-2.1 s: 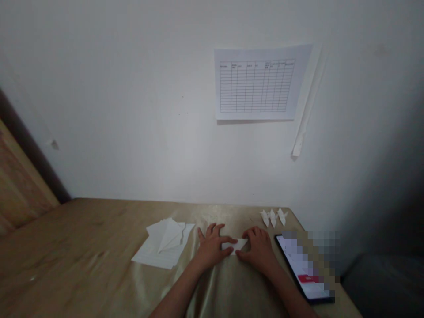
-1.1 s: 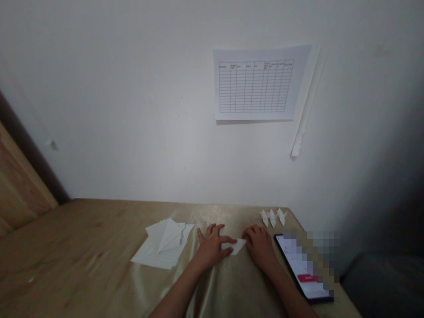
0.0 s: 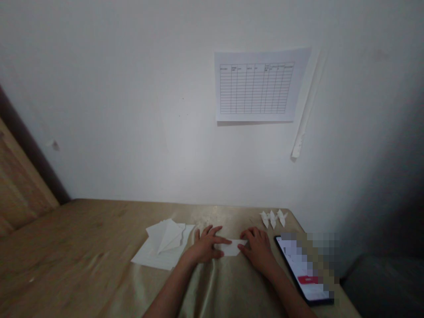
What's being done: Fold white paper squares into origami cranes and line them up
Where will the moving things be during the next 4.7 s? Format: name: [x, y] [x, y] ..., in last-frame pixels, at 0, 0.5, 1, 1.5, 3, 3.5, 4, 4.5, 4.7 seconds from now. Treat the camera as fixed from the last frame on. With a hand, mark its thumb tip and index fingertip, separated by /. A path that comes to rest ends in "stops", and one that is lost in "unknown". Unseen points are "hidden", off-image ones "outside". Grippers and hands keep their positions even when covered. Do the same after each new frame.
partly folded white origami paper: [231, 248] [231, 248] [232, 248] [232, 244] [230, 241] [230, 240] [231, 237] [232, 241] [232, 243]
left hand: [220, 259]/[230, 244] [220, 259]/[229, 243] [225, 263]/[228, 242] [226, 248]/[225, 247] [228, 250]/[230, 235] [229, 256]/[229, 241] [233, 245]/[231, 244] [228, 246]/[230, 238] [230, 251]/[231, 242]
right hand: [241, 246]/[242, 239] [248, 242]/[243, 238] [251, 242]/[244, 236] [246, 252]/[238, 245] [237, 261]/[236, 247] [235, 256]/[234, 243] [238, 245]/[235, 247] [239, 248]/[237, 247] [242, 245]/[240, 247]

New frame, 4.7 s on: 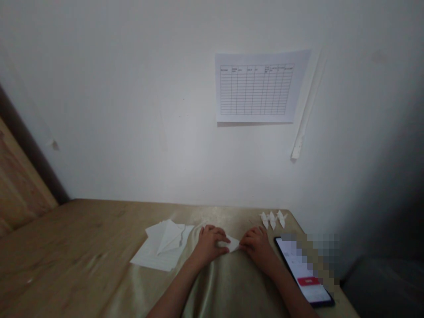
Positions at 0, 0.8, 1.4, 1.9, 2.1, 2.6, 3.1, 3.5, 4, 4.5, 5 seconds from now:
right hand: [242, 246]/[239, 248] [241, 243]/[239, 244] [240, 241]/[240, 244] [240, 241]/[240, 244] [241, 241]/[240, 244] [237, 247]/[241, 244] [240, 247]/[241, 243] [247, 245]/[243, 240] [253, 244]/[244, 240] [247, 241]/[245, 240] [240, 249]/[243, 241]

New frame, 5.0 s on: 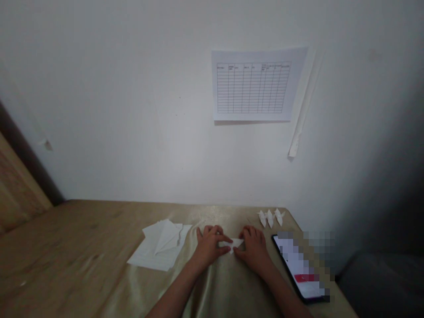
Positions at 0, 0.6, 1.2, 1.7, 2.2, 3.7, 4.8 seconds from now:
left hand: [231, 250]/[232, 242] [230, 247]/[232, 243] [229, 248]/[232, 243] [229, 247]/[232, 243] [229, 248]/[232, 242] [228, 247]/[231, 242] [230, 241]/[232, 239]
right hand: [237, 248]/[240, 239] [236, 249]/[239, 240] [245, 242]/[240, 239] [248, 241]/[240, 239] [244, 244]/[238, 237] [237, 245]/[234, 244] unknown

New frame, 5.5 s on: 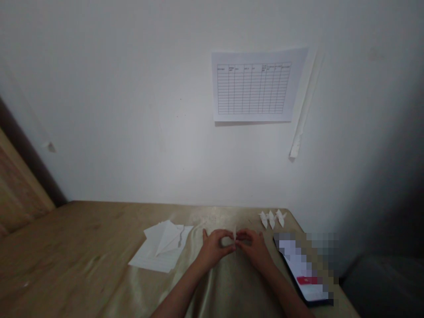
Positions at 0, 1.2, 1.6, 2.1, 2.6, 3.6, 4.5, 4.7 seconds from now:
left hand: [235, 249]/[234, 239] [229, 250]/[232, 233] [226, 251]/[232, 237] [225, 252]/[232, 244] [230, 251]/[233, 240] stops
right hand: [237, 242]/[237, 236] [241, 243]/[237, 231] [242, 245]/[234, 237] [243, 249]/[235, 248] [243, 249]/[236, 249] [239, 246]/[233, 241] stops

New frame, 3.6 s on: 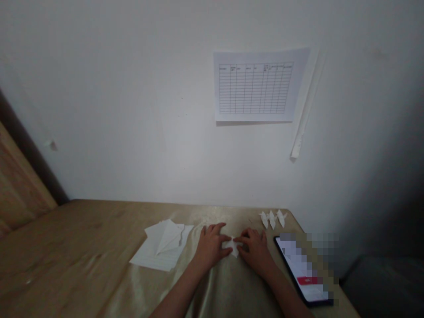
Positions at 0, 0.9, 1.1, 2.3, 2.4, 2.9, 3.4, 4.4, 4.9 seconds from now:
left hand: [230, 252]/[232, 241] [230, 252]/[232, 240] [230, 252]/[231, 239] [230, 252]/[233, 237] [230, 252]/[233, 238] [227, 253]/[225, 250] [228, 252]/[232, 239] [227, 253]/[226, 252] [227, 251]/[231, 243]
right hand: [240, 246]/[234, 241] [240, 248]/[232, 237] [240, 248]/[233, 238] [238, 247]/[233, 237] [238, 247]/[234, 239] [238, 247]/[242, 245] [239, 246]/[237, 238] [239, 247]/[244, 247] [240, 247]/[242, 242]

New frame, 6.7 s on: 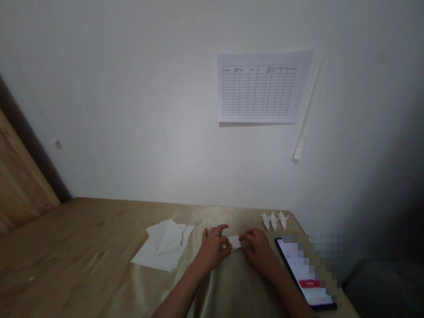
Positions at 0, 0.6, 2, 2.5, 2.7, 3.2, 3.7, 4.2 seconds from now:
right hand: [246, 246]/[240, 240] [244, 245]/[240, 242] [243, 242]/[240, 244] [244, 240]/[241, 241] stops

